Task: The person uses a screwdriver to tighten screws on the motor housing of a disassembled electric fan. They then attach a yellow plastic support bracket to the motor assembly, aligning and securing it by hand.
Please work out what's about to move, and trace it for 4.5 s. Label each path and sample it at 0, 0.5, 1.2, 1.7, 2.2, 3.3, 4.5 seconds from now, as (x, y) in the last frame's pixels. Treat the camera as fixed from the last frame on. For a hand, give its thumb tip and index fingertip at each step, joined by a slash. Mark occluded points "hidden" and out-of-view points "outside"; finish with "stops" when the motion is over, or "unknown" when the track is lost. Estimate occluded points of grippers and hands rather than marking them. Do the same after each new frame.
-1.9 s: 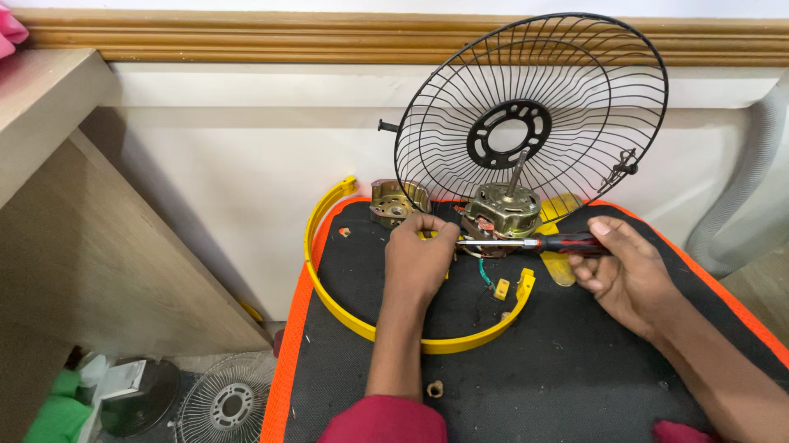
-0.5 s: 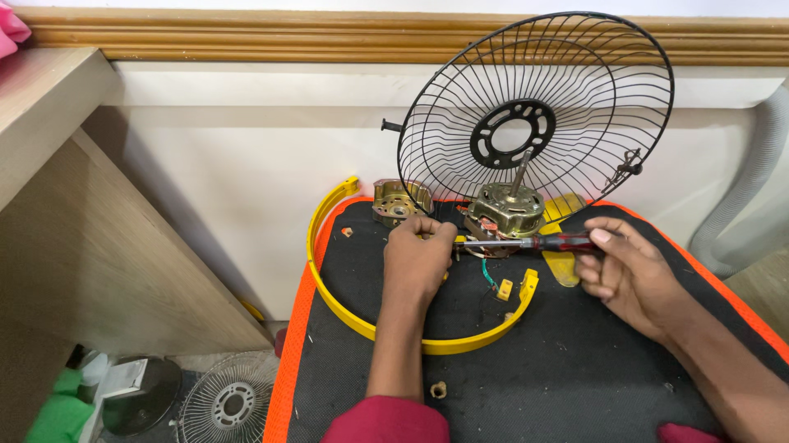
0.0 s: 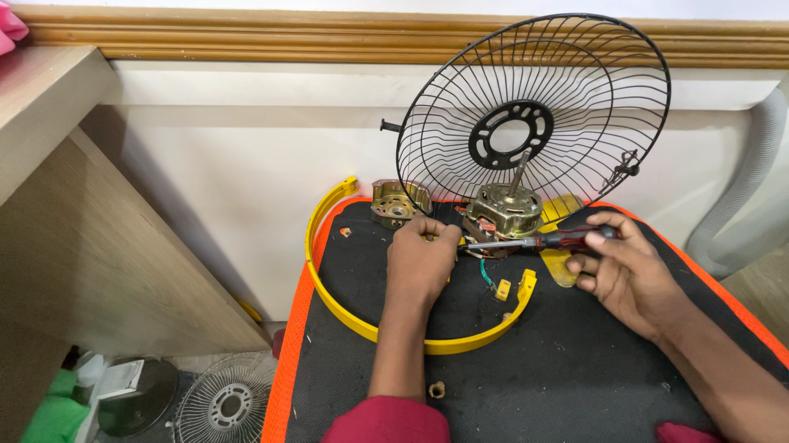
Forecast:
left hand: (451, 232)/(448, 239) (455, 233)/(448, 240) (464, 222)/(454, 244) (456, 216)/(451, 247) (453, 216)/(449, 242) (451, 217)/(448, 242) (435, 209)/(436, 233)
right hand: (604, 243)/(598, 233) (605, 214)/(579, 229) (601, 242)/(600, 230) (612, 222)/(590, 231) (597, 219)/(586, 219) (610, 242)/(599, 231) (594, 224)/(577, 236)

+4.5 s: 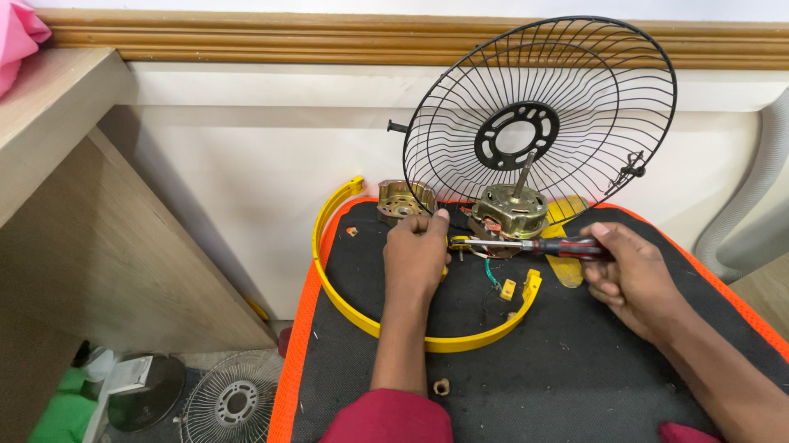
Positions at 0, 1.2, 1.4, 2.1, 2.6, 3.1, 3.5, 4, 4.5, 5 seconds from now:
left hand: (443, 210)/(444, 233) (455, 218)/(450, 242) (456, 219)/(451, 244) (458, 221)/(453, 242) (458, 222)/(453, 244) (457, 222)/(452, 243) (457, 222)/(451, 242) (456, 223)/(452, 242) (454, 221)/(449, 241) (447, 219)/(443, 240)
right hand: (601, 226)/(584, 238) (605, 217)/(588, 236) (615, 246)/(596, 235) (614, 235)/(596, 235) (614, 238)/(603, 236) (622, 244)/(604, 232) (619, 240)/(602, 247) (623, 246)/(605, 239) (609, 238)/(598, 238) (603, 226)/(585, 247)

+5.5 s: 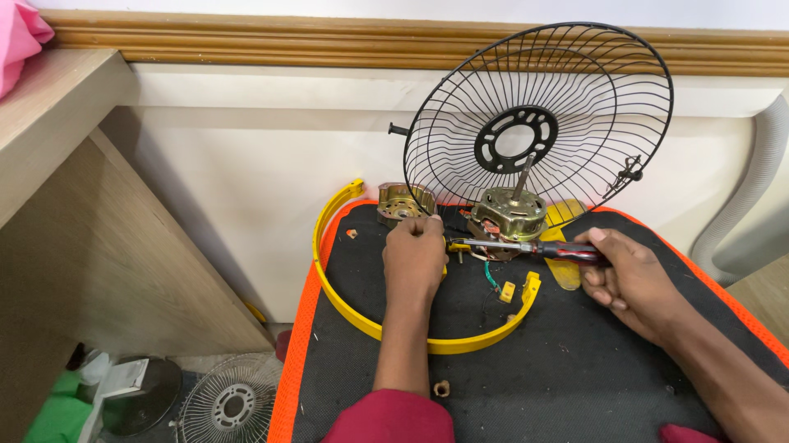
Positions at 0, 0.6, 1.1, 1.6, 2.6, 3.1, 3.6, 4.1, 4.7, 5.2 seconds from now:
left hand: (434, 217)/(437, 231) (449, 223)/(447, 240) (449, 226)/(450, 246) (451, 222)/(449, 241) (439, 218)/(442, 238) (441, 221)/(441, 238) (443, 225)/(441, 241) (436, 221)/(437, 238) (439, 221)/(438, 240) (446, 227)/(444, 244)
right hand: (593, 231)/(575, 246) (601, 244)/(600, 235) (605, 245)/(598, 237) (603, 229)/(591, 239) (599, 223)/(585, 244) (604, 237)/(592, 239) (606, 242)/(592, 241) (595, 228)/(581, 242) (595, 255)/(591, 244) (600, 243)/(591, 244)

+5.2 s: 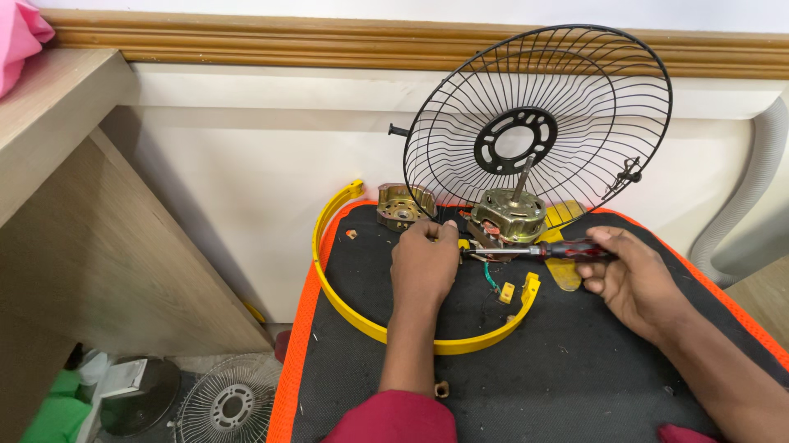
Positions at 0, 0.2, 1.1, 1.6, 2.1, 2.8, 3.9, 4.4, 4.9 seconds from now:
red and black handled screwdriver: (545, 250) (542, 248) (536, 248) (545, 256) (529, 261) (549, 273) stops
yellow plastic support bracket: (452, 249) (451, 248) (447, 249) (453, 247) (457, 246) (475, 255) (483, 255) stops
left hand: (451, 225)/(449, 242) (440, 217)/(441, 234) (434, 216)/(438, 231) (448, 218)/(445, 232) (456, 222)/(454, 241) (503, 236)/(490, 246) (508, 240)/(497, 248) stops
right hand: (606, 242)/(597, 243) (604, 235)/(589, 249) (595, 230)/(580, 249) (615, 238)/(605, 238) (583, 248)/(575, 252) (516, 280)/(515, 274) (509, 287)/(512, 276) (505, 289)/(513, 274) (507, 291)/(516, 279)

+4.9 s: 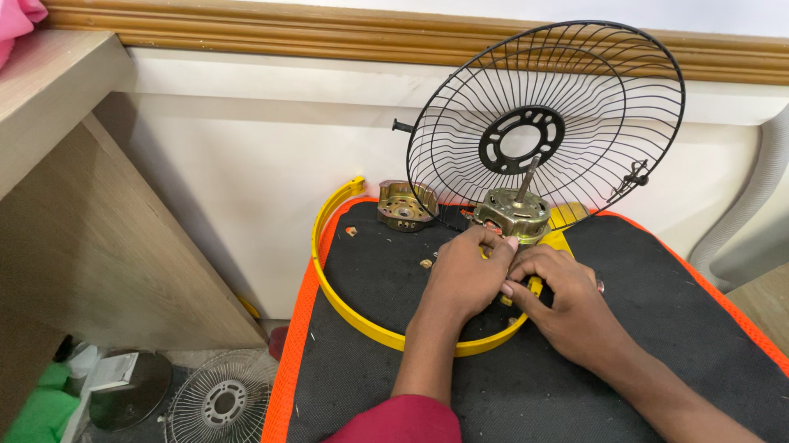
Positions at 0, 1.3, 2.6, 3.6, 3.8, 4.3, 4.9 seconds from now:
red and black handled screwdriver: (550, 277) (532, 272) (564, 260) (556, 243) (556, 241) (562, 245) (550, 249)
yellow plastic support bracket: (485, 257) (447, 246) (439, 239) (466, 243) (466, 244) (460, 238) (452, 240)
left hand: (512, 241)/(499, 249) (425, 199)/(442, 215) (448, 204)/(411, 211) (479, 203)/(475, 219) (484, 207)/(478, 220) (486, 215)/(471, 237) (477, 222)/(466, 242)
right hand: (505, 293)/(515, 282) (549, 276)/(550, 266) (622, 230)/(614, 240) (626, 230)/(615, 234) (626, 226)/(615, 232) (623, 228)/(615, 234) (608, 248)/(600, 242)

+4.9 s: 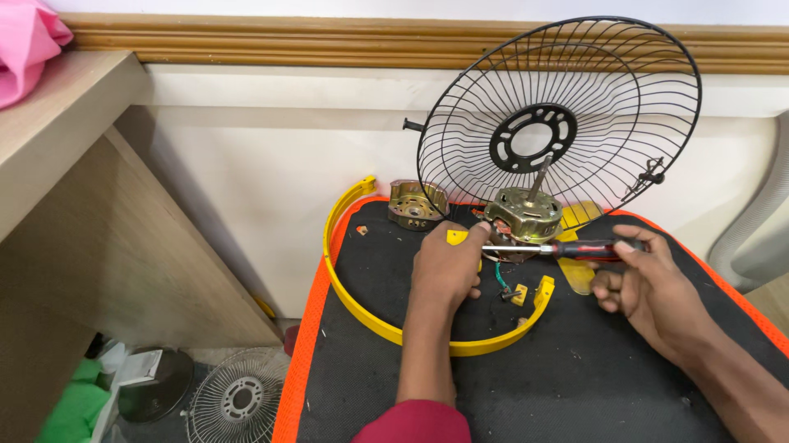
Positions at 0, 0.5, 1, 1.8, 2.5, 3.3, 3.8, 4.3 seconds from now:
red and black handled screwdriver: (562, 250) (559, 247) (554, 246) (546, 252) (541, 251) (547, 258) (546, 254) (540, 251)
right hand: (622, 248)/(613, 242) (615, 247)/(613, 233) (600, 251)/(609, 224) (610, 253)/(601, 242) (598, 246)/(584, 235) (602, 241)/(592, 244) (609, 233)/(594, 239) (600, 232)/(594, 240)

